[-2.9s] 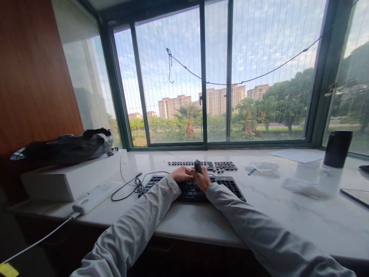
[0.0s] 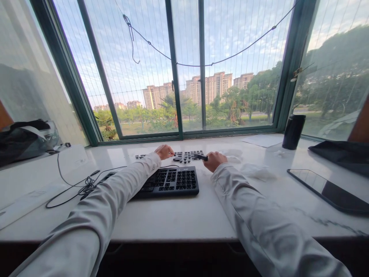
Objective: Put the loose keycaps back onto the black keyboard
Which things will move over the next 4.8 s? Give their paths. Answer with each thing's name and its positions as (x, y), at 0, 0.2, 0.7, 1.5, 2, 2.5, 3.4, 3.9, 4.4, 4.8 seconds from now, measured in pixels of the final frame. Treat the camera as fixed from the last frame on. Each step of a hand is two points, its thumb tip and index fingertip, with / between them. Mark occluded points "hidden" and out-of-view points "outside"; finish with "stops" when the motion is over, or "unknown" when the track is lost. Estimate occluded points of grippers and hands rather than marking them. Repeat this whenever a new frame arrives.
black keycap puller tool: (201, 157) (201, 157) (200, 157) (203, 156) (206, 155) (192, 154) (162, 153) (151, 154) (150, 158) (149, 160)

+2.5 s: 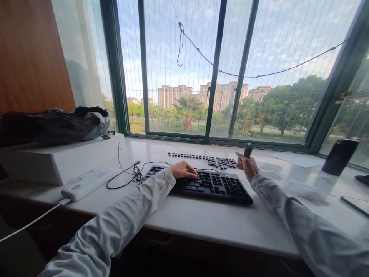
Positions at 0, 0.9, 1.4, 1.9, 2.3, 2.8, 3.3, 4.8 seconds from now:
black keycap puller tool: (235, 162) (211, 156) (202, 155) (198, 158) (195, 160) (197, 160) (202, 162) (231, 165)
black keycap: hidden hidden hidden hidden (188, 159) (189, 157) (192, 162) (206, 158)
left hand: (198, 178)/(199, 176) (198, 177)/(197, 176) (197, 177)/(190, 178) (194, 174)/(196, 171) (191, 161)/(189, 160) (193, 159)/(192, 158) (194, 164)/(194, 162) (208, 159)/(207, 159)

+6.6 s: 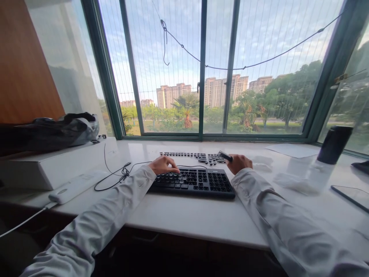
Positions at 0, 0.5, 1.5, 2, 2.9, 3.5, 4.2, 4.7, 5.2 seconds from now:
black keycap puller tool: (226, 156) (226, 151) (191, 150) (190, 151) (190, 150) (188, 151) (180, 154) (181, 156) (183, 157)
left hand: (180, 172)/(179, 170) (177, 175)/(180, 172) (178, 174)/(180, 173) (178, 174)/(179, 173) (178, 174)/(181, 172) (178, 174)/(180, 174) (178, 176)/(177, 176) (178, 173)/(178, 174) (177, 160)/(178, 159)
right hand: (228, 159)/(228, 161) (220, 152)/(223, 161) (181, 153)/(184, 160) (181, 154)/(186, 160) (180, 153)/(185, 160) (177, 154)/(183, 163) (170, 160)/(177, 167) (169, 159)/(175, 168) (179, 161)/(180, 165)

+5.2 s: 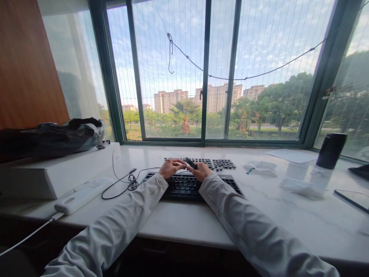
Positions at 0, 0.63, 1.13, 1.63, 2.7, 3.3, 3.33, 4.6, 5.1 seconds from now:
black keycap puller tool: (191, 163) (192, 163) (198, 161) (230, 164) (225, 165) stops
black keycap: (185, 165) (185, 166) (182, 165) (181, 163) (199, 161) stops
left hand: (186, 166)/(186, 165) (187, 167)/(185, 164) (183, 166)/(182, 163) (182, 163)/(182, 163) (200, 163)/(199, 163) (199, 162)/(198, 162) (199, 162)/(198, 162) (203, 163)/(202, 163) (202, 163)/(200, 161)
right hand: (187, 168)/(189, 171) (189, 165)/(188, 169) (197, 162)/(200, 165) (232, 166)/(234, 168) (232, 170)/(232, 168) stops

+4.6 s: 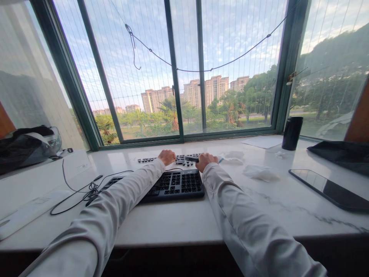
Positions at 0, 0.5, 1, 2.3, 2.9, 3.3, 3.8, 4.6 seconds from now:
black keycap puller tool: (193, 159) (193, 159) (192, 159) (193, 159) (199, 154) (206, 149) (216, 148) (208, 147)
left hand: (176, 160)/(175, 160) (174, 160)/(173, 159) (172, 160)/(171, 160) (152, 166)/(149, 169) (149, 179)/(152, 176) (149, 181)/(150, 179) (149, 181)/(150, 180) (146, 183)/(151, 179)
right hand: (197, 164)/(200, 161) (198, 163)/(200, 161) (197, 163)/(200, 161) (199, 163)/(201, 161) (199, 157)/(201, 158) (197, 146)/(200, 156) (211, 140)/(207, 151) (198, 142)/(200, 152)

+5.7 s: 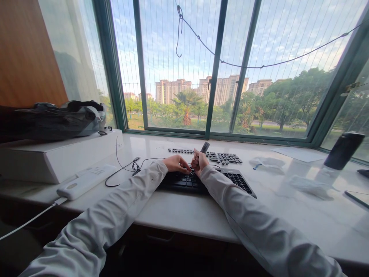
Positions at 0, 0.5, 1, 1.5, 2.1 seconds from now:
black keycap puller tool: (204, 149) (201, 149) (194, 152) stops
left hand: (190, 174)/(191, 171) (190, 173)/(190, 171) (190, 173)/(185, 174) (188, 172)/(188, 171) (188, 157)/(186, 155)
right hand: (194, 148)/(199, 158) (191, 148)/(197, 159) (184, 153)/(191, 162) unknown

